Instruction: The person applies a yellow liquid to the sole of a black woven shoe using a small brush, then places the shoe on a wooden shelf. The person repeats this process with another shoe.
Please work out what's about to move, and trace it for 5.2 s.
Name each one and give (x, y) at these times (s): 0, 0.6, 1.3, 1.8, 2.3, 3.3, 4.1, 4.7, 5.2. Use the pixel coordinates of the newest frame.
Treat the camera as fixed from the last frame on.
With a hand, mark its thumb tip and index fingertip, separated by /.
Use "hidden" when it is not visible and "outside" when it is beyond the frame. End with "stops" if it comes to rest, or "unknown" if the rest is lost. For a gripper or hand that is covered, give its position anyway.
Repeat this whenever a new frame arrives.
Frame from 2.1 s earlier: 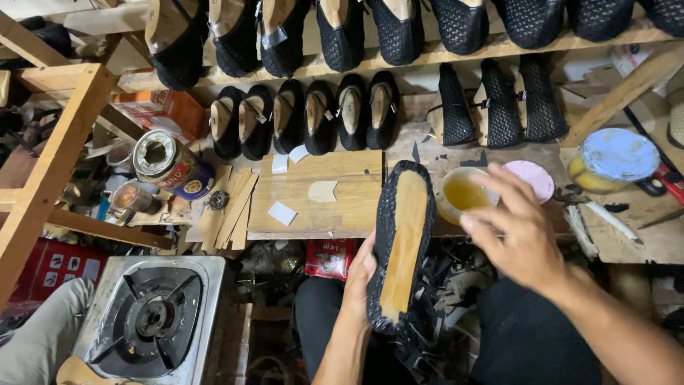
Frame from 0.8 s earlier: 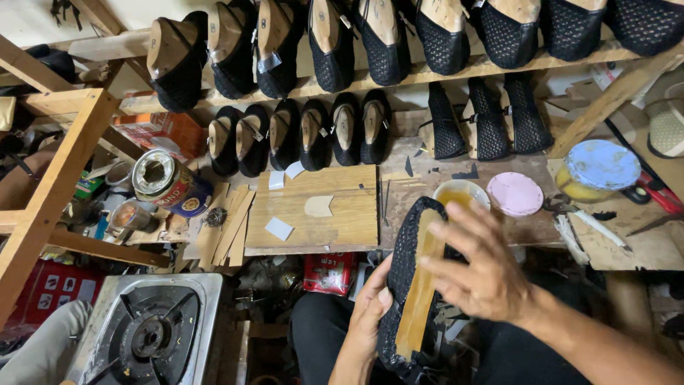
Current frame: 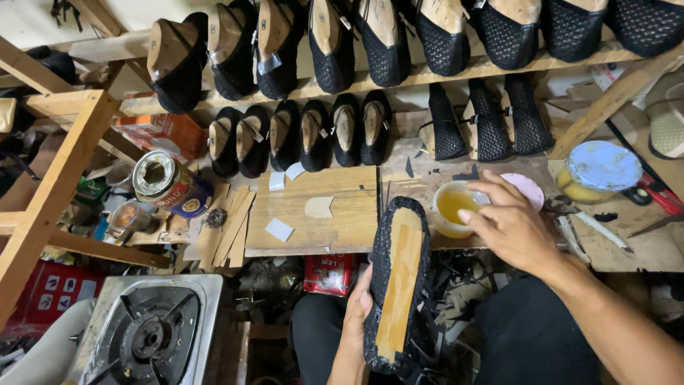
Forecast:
black woven shoe on wooden last: (398, 284) (403, 276) (408, 267) (422, 287) (395, 261) (424, 156) (434, 139) (398, 130) (403, 130)
black woven shoe on wooden last: (375, 126) (375, 126) (375, 126) (375, 126) (375, 126) (375, 126) (368, 123) (321, 215) (312, 215)
left hand: (364, 293)/(388, 255) (373, 281)/(393, 247) (380, 276)/(392, 241) (403, 304)/(407, 259) (384, 274)/(375, 239) (366, 193)/(350, 173) (361, 123)/(356, 131) (307, 245)/(309, 237) (298, 242)/(293, 232)
right hand: (462, 220)/(472, 223) (416, 351)/(399, 326) (433, 323)/(415, 283) (450, 248)/(446, 216) (447, 282)/(436, 243) (453, 188)/(467, 148) (450, 150)/(469, 128) (400, 131)/(424, 108) (413, 138)/(434, 113)

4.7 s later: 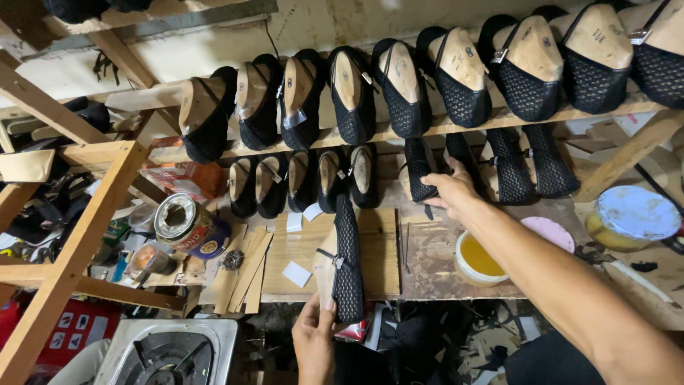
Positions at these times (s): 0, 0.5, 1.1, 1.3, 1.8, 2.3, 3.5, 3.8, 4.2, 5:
black woven shoe on wooden last: (342, 263) (332, 261) (341, 241) (328, 249) stops
black woven shoe on wooden last: (243, 186) (243, 186) (243, 186) (243, 186) (243, 186) (243, 186) (224, 172) (222, 180) stops
black woven shoe on wooden last: (271, 185) (271, 185) (271, 185) (271, 185) (271, 185) (271, 185) (271, 185) (260, 174) (247, 173) (248, 180)
black woven shoe on wooden last: (302, 181) (302, 181) (302, 181) (302, 181) (302, 181) (302, 181) (302, 181) (302, 181) (302, 181) (273, 172)
black woven shoe on wooden last: (363, 175) (363, 175) (363, 175) (363, 175) (366, 160) (367, 172) (357, 173) stops
left hand: (330, 301)/(331, 290) (320, 296)/(314, 284) (367, 254)/(350, 233) (392, 208)/(370, 182) (384, 170)/(368, 137) (380, 164)/(361, 140) (225, 168)/(208, 161) (253, 148)/(239, 150) (250, 165)/(240, 165) (285, 173)/(263, 158)
right hand: (424, 180)/(447, 155) (438, 187)/(458, 161) (533, 240)/(544, 216) (536, 241)/(546, 217) (522, 237)/(532, 215) (519, 240)/(525, 220) (499, 243)/(502, 215) (497, 242)/(500, 215) (495, 242)/(500, 214) (499, 238)/(501, 214)

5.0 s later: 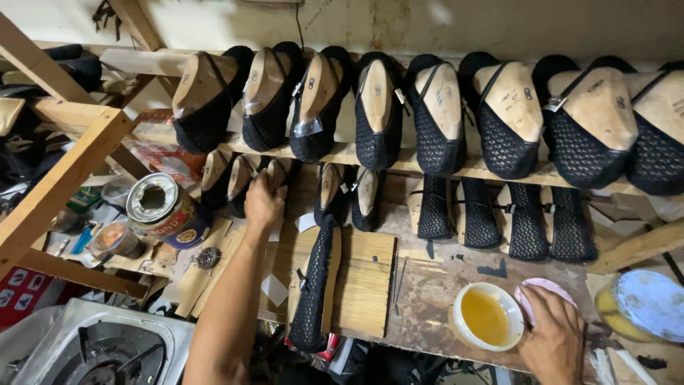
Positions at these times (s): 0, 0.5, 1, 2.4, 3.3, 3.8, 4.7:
black woven shoe on wooden last: (315, 287) (315, 287) (315, 287) (315, 287) (315, 287) (315, 287) outside
black woven shoe on wooden last: (330, 190) (330, 184) (306, 194) stops
black woven shoe on wooden last: (367, 198) (367, 198) (367, 198) (341, 193) (341, 195) (353, 193) (357, 224)
left hand: (287, 186)/(265, 165) (350, 186)/(328, 166) (318, 176)/(306, 160) (353, 173)/(325, 151) (352, 181)/(326, 159) (362, 201)/(337, 171) outside
right hand: (516, 313)/(525, 287) (516, 319)/(527, 288) (523, 317)/(534, 290) (526, 319)/(536, 296) (526, 320)/(534, 296) (527, 318)/(537, 294) (564, 353)/(568, 330)

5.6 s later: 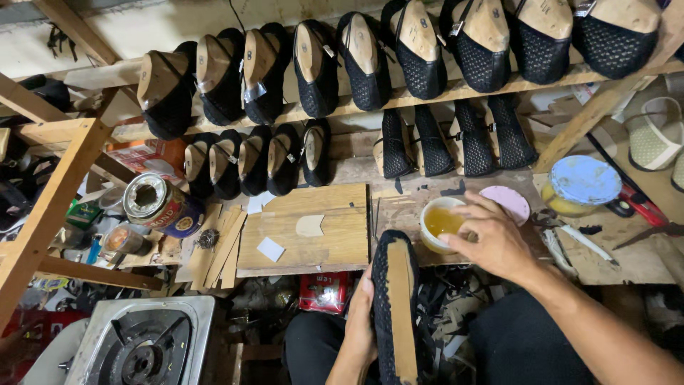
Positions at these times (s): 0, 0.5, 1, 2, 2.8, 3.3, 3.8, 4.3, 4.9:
black woven shoe on wooden last: (398, 312) (416, 298) (420, 304) (402, 314) (412, 317) (399, 315) (418, 321) (417, 322) (414, 325)
left hand: (365, 280)/(386, 256) (387, 259)/(410, 235) (396, 265)/(418, 241) (371, 271)/(397, 250) (391, 279)/(400, 252) (368, 276)/(390, 255) (393, 292)/(408, 260) (392, 291)/(410, 260) (394, 300)/(409, 265)
right hand: (448, 241)/(463, 241) (436, 330)/(414, 291) (431, 337)/(409, 322) (451, 245)/(454, 259) (433, 290)/(424, 273) (440, 242)/(450, 230) (418, 306)/(408, 257) (421, 327)/(404, 313) (426, 291)/(412, 268)

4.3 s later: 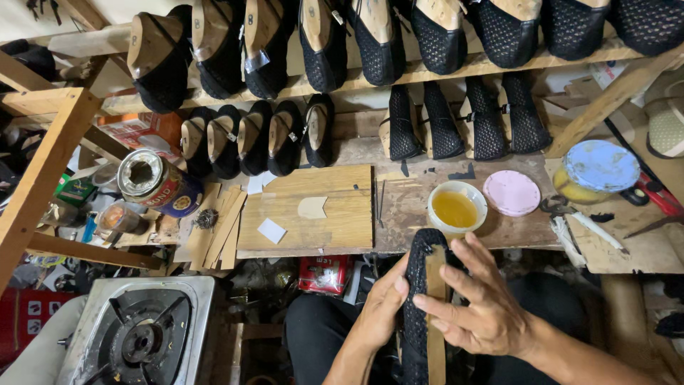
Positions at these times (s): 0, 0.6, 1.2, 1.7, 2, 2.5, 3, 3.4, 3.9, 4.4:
black woven shoe on wooden last: (427, 310) (424, 313) (406, 307) (416, 301) (419, 302) (417, 306) (383, 284) (398, 295) (394, 273) (408, 250)
left hand: (404, 279)/(421, 246) (406, 288)/(420, 252) (371, 273)/(392, 247) (401, 304)/(398, 254) (411, 311)/(406, 255) (411, 318)/(403, 261) (330, 267)/(352, 240) (357, 291)/(386, 256) (364, 270)/(377, 236) (384, 247)/(390, 216)
right hand: (433, 316)/(416, 302) (439, 279)/(425, 254) (448, 251)/(452, 235) (448, 252)/(444, 243) (420, 290)/(408, 254) (430, 284)/(416, 258) (479, 283)/(462, 239) (450, 226)/(455, 207) (457, 217)/(459, 219) (432, 331)/(409, 287)

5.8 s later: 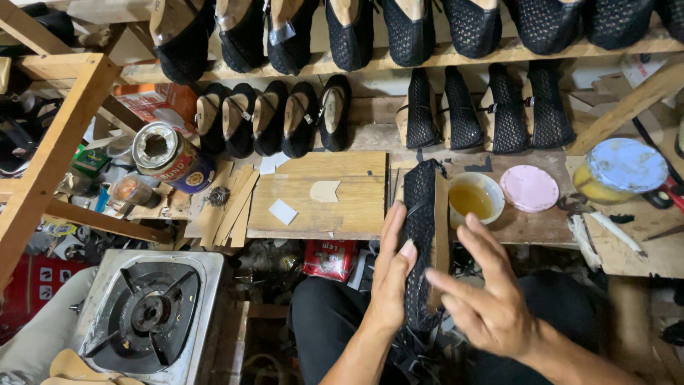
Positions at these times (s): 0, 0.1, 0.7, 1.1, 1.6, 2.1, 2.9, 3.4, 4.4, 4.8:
black woven shoe on wooden last: (425, 244) (425, 242) (402, 248) (404, 253) (417, 257) (418, 258) (405, 258) (405, 265) (405, 279) (409, 281)
left hand: (407, 247)/(405, 206) (407, 248)/(404, 207) (383, 258)/(375, 219) (378, 247)/(379, 219) (396, 255)/(394, 221) (399, 257)/(397, 222) (388, 255)/(382, 224) (382, 257)/(382, 225) (373, 272)/(384, 235) (384, 270)/(395, 238)
right hand: (445, 305)/(427, 284) (444, 311)/(425, 289) (456, 229)/(472, 196) (474, 232)/(471, 238) (435, 286)/(423, 248) (440, 282)/(426, 259) (436, 300)/(424, 281) (466, 219)/(476, 218) (460, 230)/(470, 204) (476, 256)/(462, 242)

